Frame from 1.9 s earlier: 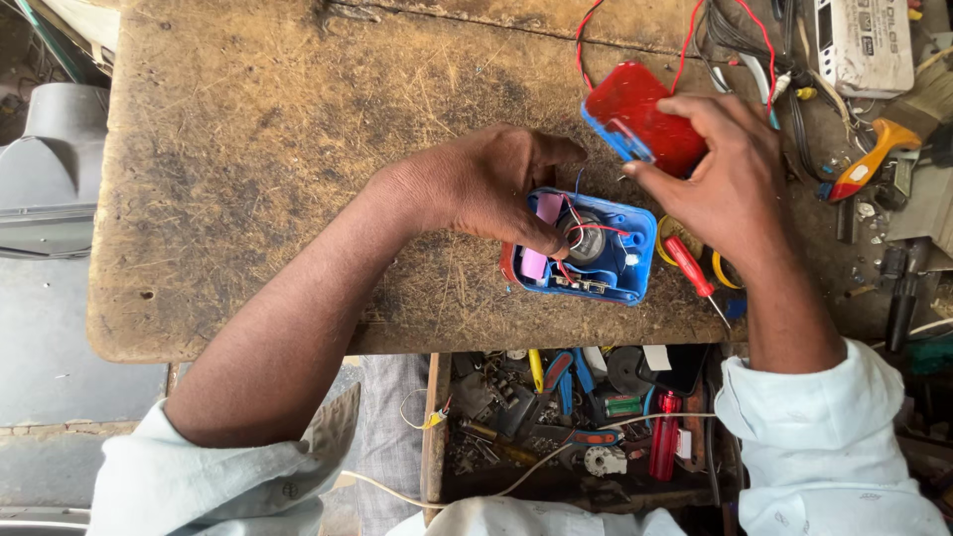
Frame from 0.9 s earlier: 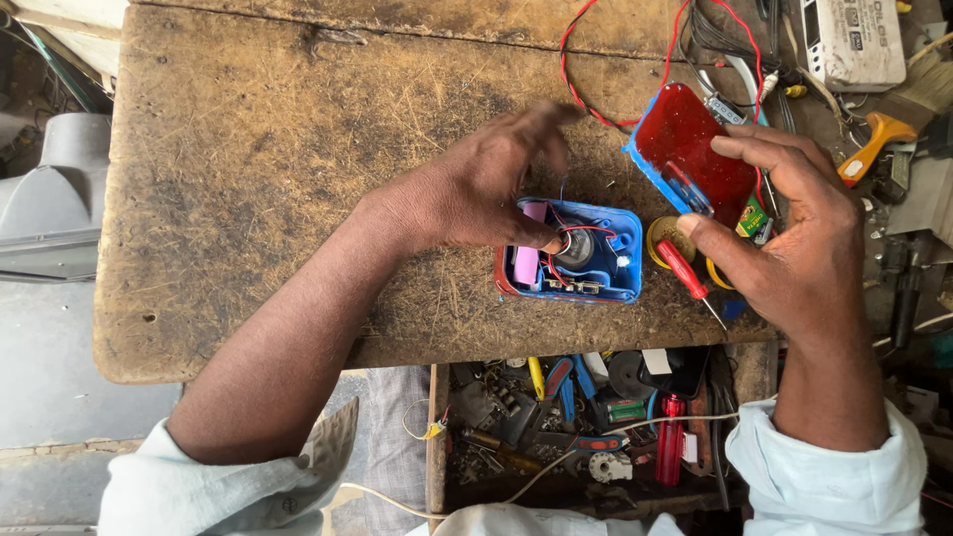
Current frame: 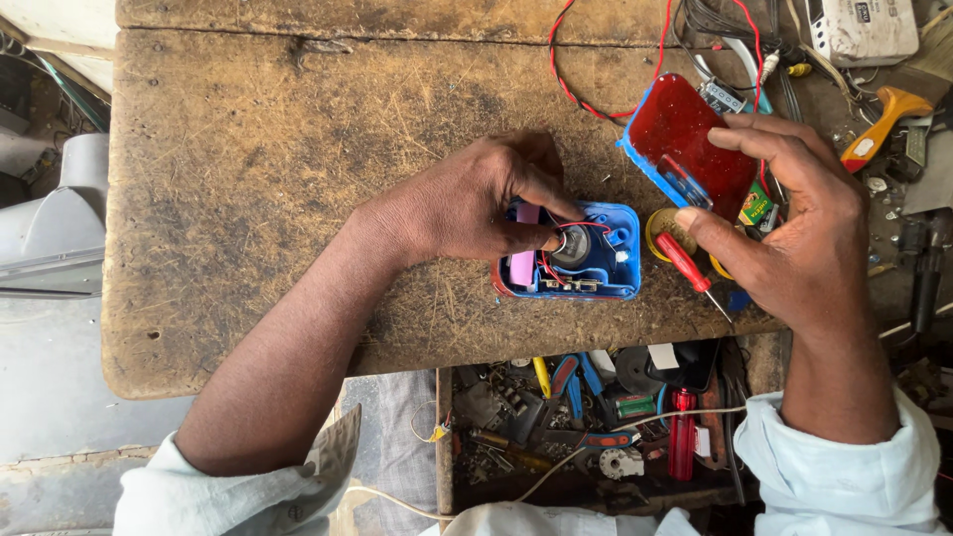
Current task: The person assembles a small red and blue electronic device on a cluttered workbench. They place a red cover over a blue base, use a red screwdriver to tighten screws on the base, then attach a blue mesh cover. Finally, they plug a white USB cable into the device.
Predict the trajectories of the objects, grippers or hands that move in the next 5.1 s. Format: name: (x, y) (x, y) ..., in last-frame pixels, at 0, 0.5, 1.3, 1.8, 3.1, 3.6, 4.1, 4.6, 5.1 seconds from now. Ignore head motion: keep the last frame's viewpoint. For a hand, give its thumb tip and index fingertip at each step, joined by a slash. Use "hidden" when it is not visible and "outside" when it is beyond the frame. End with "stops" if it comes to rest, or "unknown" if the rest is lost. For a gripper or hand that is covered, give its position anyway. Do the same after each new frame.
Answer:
blue speaker base: (572, 250) (570, 254) (524, 268) (521, 281) (529, 284) (551, 295) (555, 296) (556, 293) (552, 281)
red plastic cover: (689, 147) (655, 190) (591, 243) (578, 247) (572, 249) (567, 251) (564, 251) (565, 251) (559, 235)
left hand: (542, 244)/(582, 224) (548, 243)/(538, 182) (542, 247)/(561, 151) (519, 233)/(558, 163) (525, 260)/(528, 217) (513, 258)/(565, 211) (521, 262)/(572, 205) (528, 266)/(548, 231) (540, 272)/(509, 211)
right hand: (683, 215)/(720, 138) (666, 252)/(684, 174) (619, 304)/(611, 224) (608, 303)/(591, 225) (610, 320)/(577, 242) (596, 310)/(602, 250) (594, 303)/(599, 250) (592, 302)/(599, 248) (585, 295)/(601, 249)

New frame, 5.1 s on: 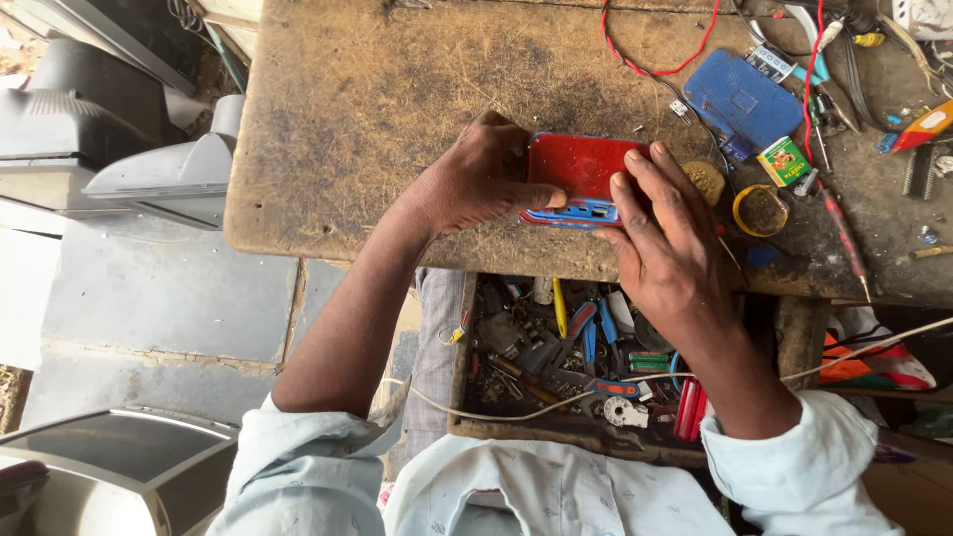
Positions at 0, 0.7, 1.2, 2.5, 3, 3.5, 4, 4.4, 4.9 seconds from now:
blue speaker base: (573, 214) (577, 238) (595, 180) (615, 219) (637, 219) (633, 227) (640, 220) (643, 238) (774, 331)
red plastic cover: (584, 171) (592, 191) (596, 221) (611, 247) (561, 222) (583, 174) (600, 164) (613, 174) (788, 248)
left hand: (564, 206)/(547, 157) (556, 226)/(539, 137) (554, 249)/(543, 153) (574, 250)/(572, 171) (601, 249)/(604, 215) (608, 223)/(613, 181) (623, 218)/(623, 175) (629, 230)/(630, 190) (747, 317)/(770, 269)
right hand: (602, 229)/(613, 175) (610, 241)/(626, 202) (621, 245)/(639, 148) (615, 253)/(656, 198) (633, 264)/(653, 252) (626, 319)/(681, 275) (664, 235)/(685, 220) (708, 241)/(715, 239) (948, 348)/(924, 338)

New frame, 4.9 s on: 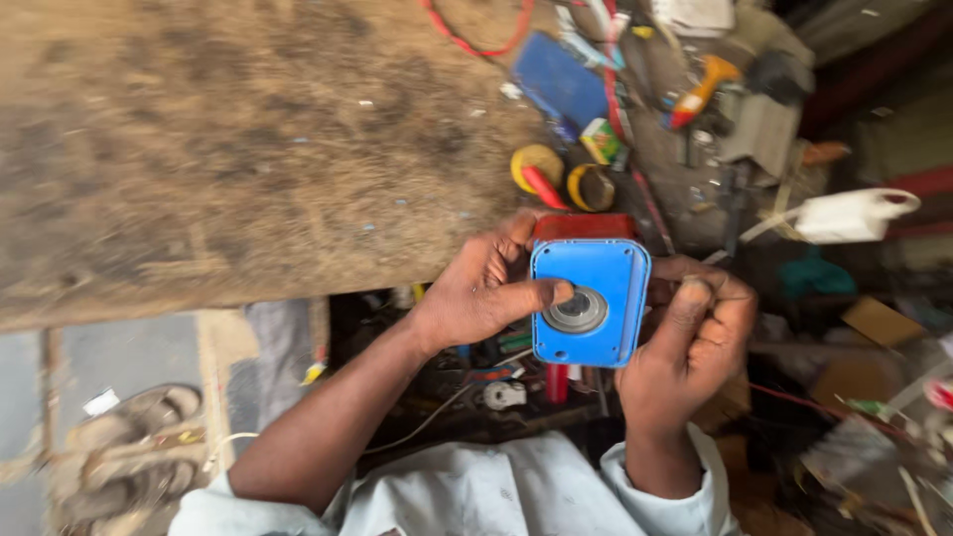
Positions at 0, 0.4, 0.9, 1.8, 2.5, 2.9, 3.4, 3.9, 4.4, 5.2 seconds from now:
blue speaker base: (588, 301) (753, 349) (802, 338) (540, 269) (628, 290) (501, 271) (411, 241) (407, 243) (401, 245) (409, 254)
red plastic cover: (584, 228) (786, 275) (834, 260) (520, 202) (629, 214) (471, 208) (356, 193) (354, 200) (345, 201) (355, 207)
small red screwdriver: (545, 189) (545, 189) (545, 189) (545, 189) (545, 189) (545, 189) (545, 189) (489, 196) (436, 167) hidden
left hand: (566, 294)/(575, 248) (734, 332)/(768, 271) (792, 321)/(819, 260) (523, 262)/(515, 216) (610, 280)/(619, 215) (486, 255)/(482, 216) (392, 221)/(378, 196) (393, 229)/(378, 202) (385, 229)/(370, 205) (399, 232)/(381, 210)
right hand: (698, 287)/(683, 282) (901, 392)/(855, 381) (952, 373)/(896, 371) (680, 227)/(680, 228) (704, 253)/(709, 249) (607, 199)/(616, 181) (506, 157)/(506, 134) (537, 219)/(544, 186) (542, 173)/(586, 119) (407, 197)/(422, 136)

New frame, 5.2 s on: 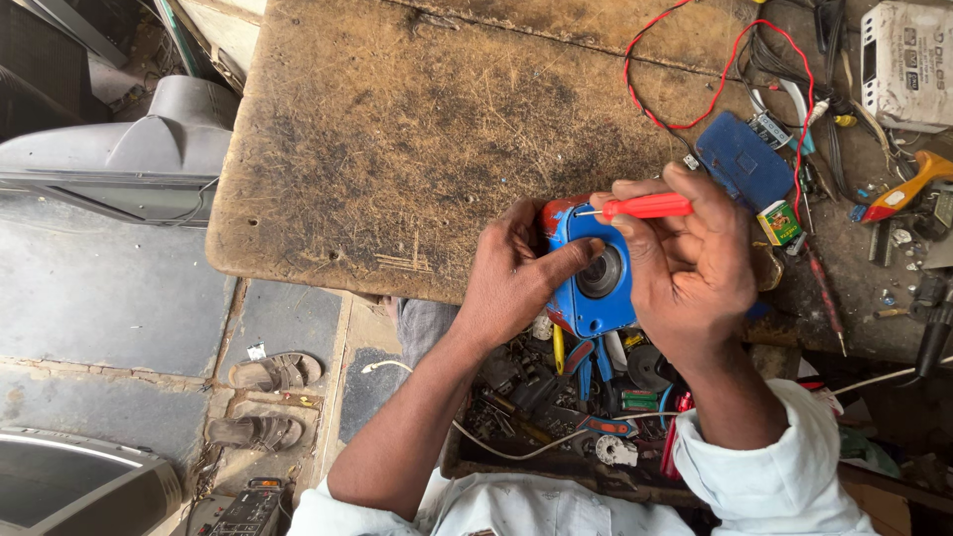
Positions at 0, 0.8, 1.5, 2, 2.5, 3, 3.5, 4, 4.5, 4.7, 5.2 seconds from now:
small red screwdriver: (643, 207) (617, 212) (616, 208) (612, 211) (613, 220) (606, 211) (612, 208) (612, 212) (613, 207) (607, 212) (608, 204)
right hand: (626, 220)/(675, 168) (602, 211)/(637, 167) (597, 209)/(628, 151) (602, 222)/(631, 159) (579, 225)/(631, 158) (586, 218)/(626, 157) (586, 207)/(627, 159) (600, 219)/(637, 155) (586, 212)/(630, 149) (573, 220)/(617, 165) (590, 214)/(629, 156)

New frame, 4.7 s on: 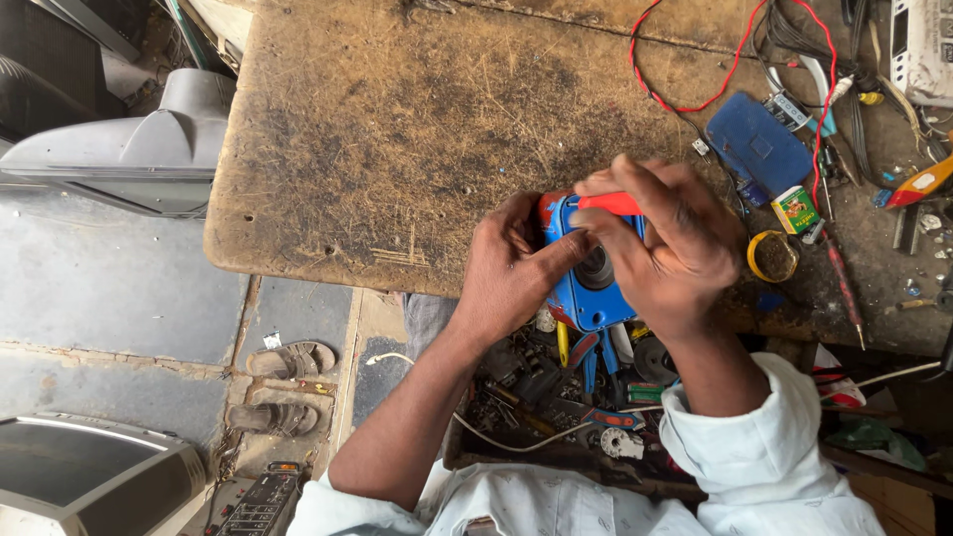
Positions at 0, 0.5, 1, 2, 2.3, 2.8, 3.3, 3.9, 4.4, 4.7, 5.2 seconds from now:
blue speaker base: (590, 266) (591, 266) (594, 267) (592, 267) (590, 268) (588, 264) (589, 264) (658, 282) (948, 398) outside outside
red plastic cover: (549, 205) (549, 207) (552, 207) (551, 206) (549, 207) (548, 206) (548, 210) (588, 234) outside outside outside
small red screwdriver: (608, 203) (610, 193) (609, 200) (609, 199) (606, 201) (609, 194) (623, 215) (755, 359) outside outside outside
left hand: (590, 237)/(575, 215) (594, 236)/(576, 213) (592, 237)/(574, 216) (592, 239)/(574, 216) (593, 238)/(572, 219) (591, 234)/(570, 217) (592, 236)/(571, 214) (629, 273)/(622, 233) (873, 394)/(873, 327) outside outside
right hand: (574, 210)/(618, 152) (593, 203)/(632, 143) (574, 206)/(616, 152) (579, 206)/(614, 154) (583, 205)/(609, 161) (598, 206)/(623, 144) (600, 217)/(639, 186) (736, 361)/(738, 319) outside outside outside

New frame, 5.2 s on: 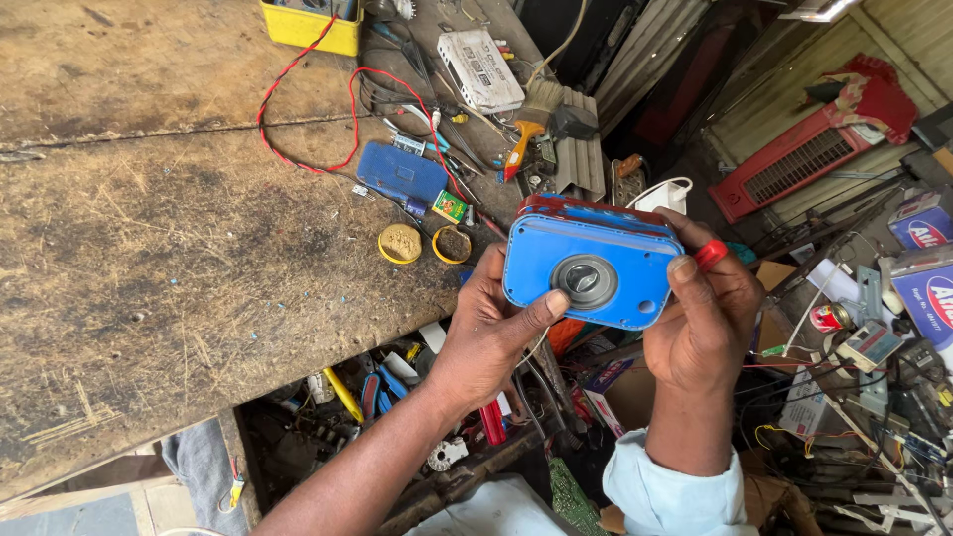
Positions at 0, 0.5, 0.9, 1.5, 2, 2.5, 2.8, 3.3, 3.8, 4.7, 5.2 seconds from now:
blue speaker base: (591, 270) (468, 268) (250, 309) (154, 312) (159, 310) (177, 311) (177, 311) (180, 311) (191, 313) (195, 312) (199, 308)
red plastic cover: (596, 210) (431, 248) (293, 279) (76, 329) (85, 321) (94, 314) (94, 311) (97, 310) (111, 309) (116, 309) (119, 302)
small red screwdriver: (709, 255) (566, 277) (372, 322) (338, 211) (320, 207) (290, 318) (281, 325) (271, 283) (279, 291) (264, 303) (273, 297)
left hand: (560, 297)/(546, 258) (440, 275)/(417, 251) (301, 368)/(194, 288) (199, 364)/(121, 302) (201, 362)/(103, 301) (216, 351)/(128, 290) (220, 355)/(127, 294) (222, 356)/(121, 296) (229, 355)/(135, 299) (233, 354)/(146, 299) (232, 350)/(134, 300)
right hand: (679, 264)/(671, 221) (539, 287)/(540, 274) (336, 332)/(346, 339) (318, 220)/(338, 215) (309, 227)/(322, 206) (264, 311)/(250, 308) (263, 316)/(241, 313) (275, 295)/(251, 282) (275, 301)/(279, 259) (264, 312)/(239, 267) (258, 309)/(244, 248)

